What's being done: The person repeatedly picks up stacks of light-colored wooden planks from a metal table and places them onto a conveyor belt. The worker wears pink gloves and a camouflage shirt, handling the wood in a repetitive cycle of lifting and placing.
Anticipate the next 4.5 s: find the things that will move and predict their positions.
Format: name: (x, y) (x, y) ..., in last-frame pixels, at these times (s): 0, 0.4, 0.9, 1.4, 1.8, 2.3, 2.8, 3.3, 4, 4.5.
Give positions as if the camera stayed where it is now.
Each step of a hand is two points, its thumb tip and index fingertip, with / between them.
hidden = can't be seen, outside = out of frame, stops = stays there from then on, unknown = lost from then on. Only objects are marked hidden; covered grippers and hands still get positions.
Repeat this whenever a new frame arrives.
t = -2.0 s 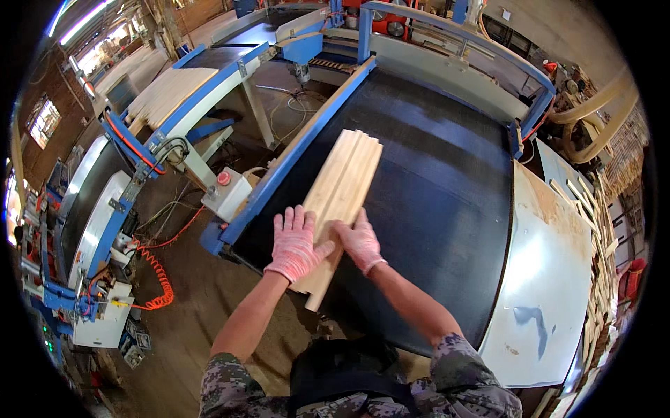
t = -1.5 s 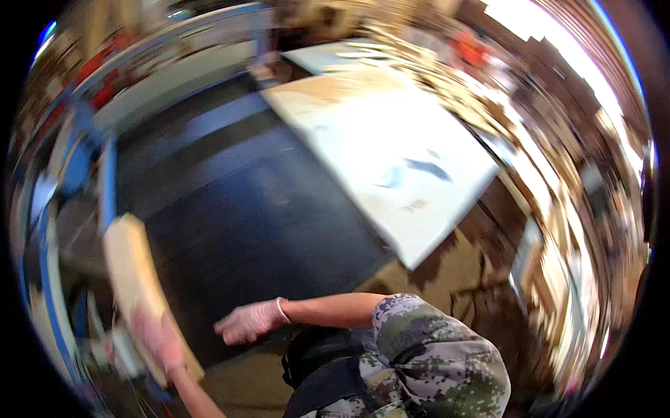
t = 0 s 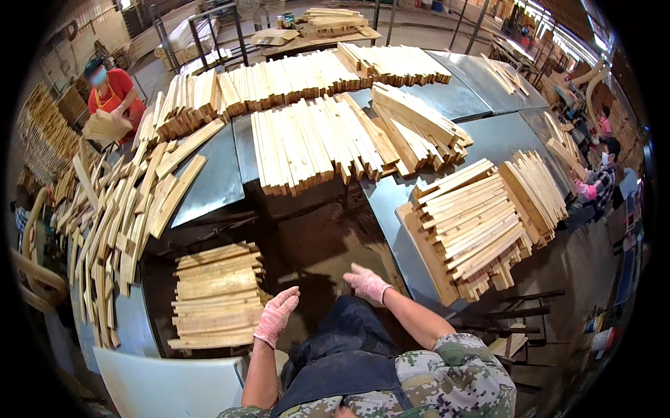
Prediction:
wide bundle of wooden planks: (298, 144) (298, 144) (285, 149) (281, 135) (280, 152) (275, 155) (205, 247) outside hidden hidden
left hand: (292, 298)/(293, 289) (254, 210)/(248, 211) (240, 194)/(242, 190) (242, 160)/(243, 160) (249, 164)/(255, 172) (236, 187)/(238, 188) (205, 316)/(196, 312) outside unknown
right hand: (342, 277)/(350, 267) (352, 183)/(363, 185) (330, 196)/(330, 203) (331, 148)/(335, 146) (342, 165)/(341, 168) (336, 158)/(339, 164) (265, 175)/(268, 179) (225, 362)/(227, 363) outside unknown

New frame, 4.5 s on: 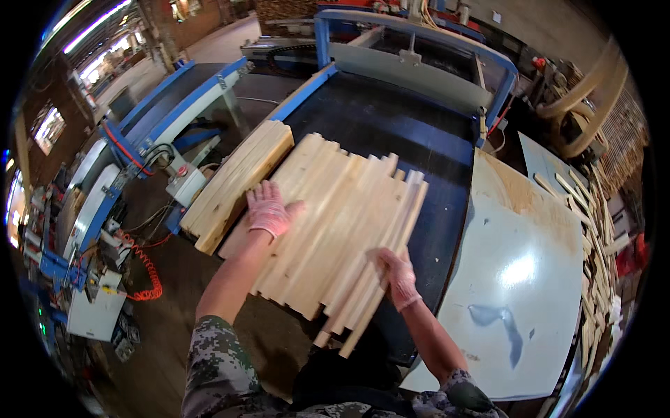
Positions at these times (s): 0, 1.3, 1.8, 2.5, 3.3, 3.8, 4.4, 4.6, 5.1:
left hand: (301, 201)/(274, 180) outside outside unknown
right hand: (385, 251)/(389, 245) outside outside unknown

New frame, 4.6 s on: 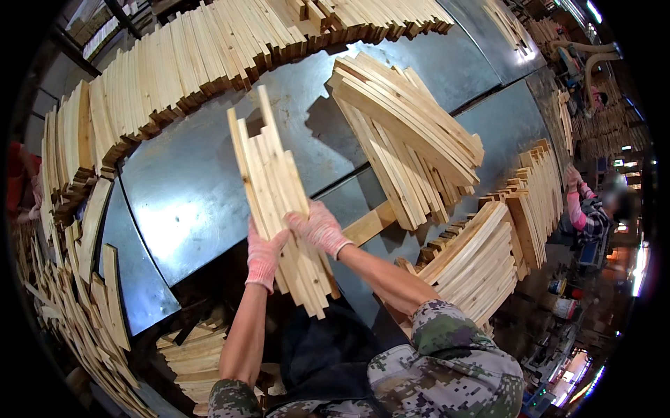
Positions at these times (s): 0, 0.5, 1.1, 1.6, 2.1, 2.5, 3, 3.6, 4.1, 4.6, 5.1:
narrow bundle of uneven wooden planks: (281, 207) (192, 386) outside outside outside stops
wide bundle of knotty wooden planks: (476, 259) (476, 259) (476, 259) (476, 259) (476, 259) (476, 259) (476, 259) (476, 259) (476, 259) (461, 282) (472, 306)
left hand: (288, 231)/(259, 212) (226, 402)/(198, 387) outside outside outside outside outside outside/(379, 416) (439, 333)/(429, 311) (448, 244)/(425, 231) (438, 298)/(423, 285)
right hand: (288, 216)/(295, 203) (217, 394)/(209, 364) outside outside outside outside outside (400, 397)/(399, 385) (439, 354)/(442, 339) (470, 311)/(476, 304) (485, 319)/(485, 308)

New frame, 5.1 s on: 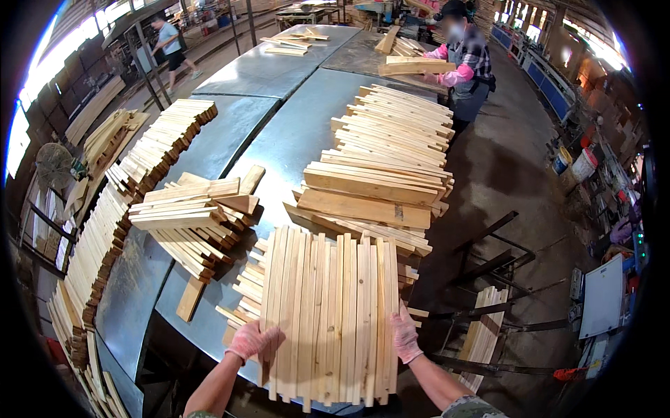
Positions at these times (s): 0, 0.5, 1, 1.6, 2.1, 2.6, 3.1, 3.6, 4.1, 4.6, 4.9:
wide bundle of knotty wooden planks: (330, 313) (333, 315) (338, 322) (287, 378) hidden hidden hidden hidden hidden hidden hidden
left hand: (276, 326)/(267, 321) (269, 322)/(272, 311) (283, 328)/(294, 326) outside/(249, 415) unknown
right hand: (392, 312)/(396, 297) (394, 307)/(399, 290) (406, 299)/(400, 292) (353, 306)/(357, 303) outside unknown

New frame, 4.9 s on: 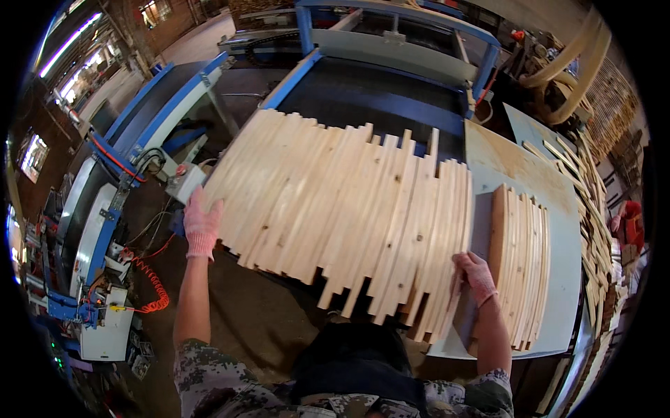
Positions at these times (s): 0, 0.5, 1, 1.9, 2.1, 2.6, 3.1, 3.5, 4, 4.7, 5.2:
wide bundle of knotty wooden planks: (517, 266) (517, 266) (517, 266) (517, 266) (517, 266) (517, 266) (517, 266) (505, 273) (490, 270) (277, 187) (286, 181)
left hand: (222, 203)/(202, 188) (193, 184)/(178, 166) (230, 222)/(235, 208) (299, 350)/(298, 353) (299, 362)/(298, 360) (327, 331)/(327, 330) (457, 310)/(455, 285) (495, 289)/(480, 263) (475, 281)/(465, 250) (266, 186)/(247, 165) (276, 184)/(276, 173)
right hand: (462, 255)/(456, 255) (466, 266)/(482, 249) (496, 274)/(508, 256) (411, 304)/(417, 278) (398, 325)/(403, 300) (417, 351)/(417, 328) (552, 272)/(558, 271) (546, 263)/(532, 264) (521, 266)/(512, 274) (305, 194)/(319, 189) (307, 278)/(300, 270)

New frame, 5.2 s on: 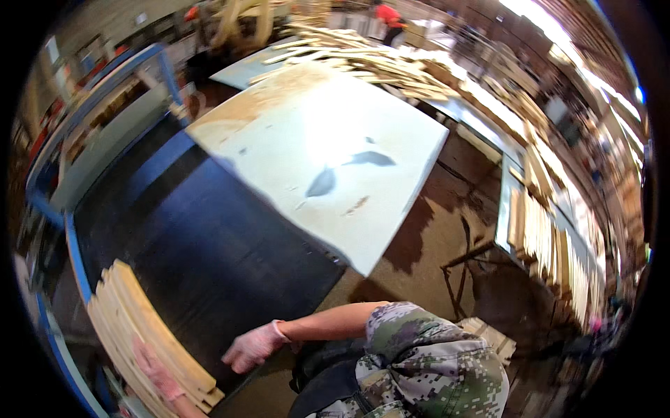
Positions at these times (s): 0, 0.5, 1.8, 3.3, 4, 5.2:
wide bundle of long wooden planks: hidden (491, 104) (491, 104) (497, 106) (492, 124) (491, 126)
left hand: (146, 350)/(138, 343) (415, 229)/(414, 227) (478, 141)/(472, 143) (478, 109)/(467, 104) (472, 129)/(464, 125) (465, 121)/(463, 125)
right hand: (242, 368)/(234, 369) (430, 262)/(418, 258) (492, 155)/(494, 164) (502, 128)/(510, 129) (503, 151)/(510, 155) (507, 149)/(503, 152)

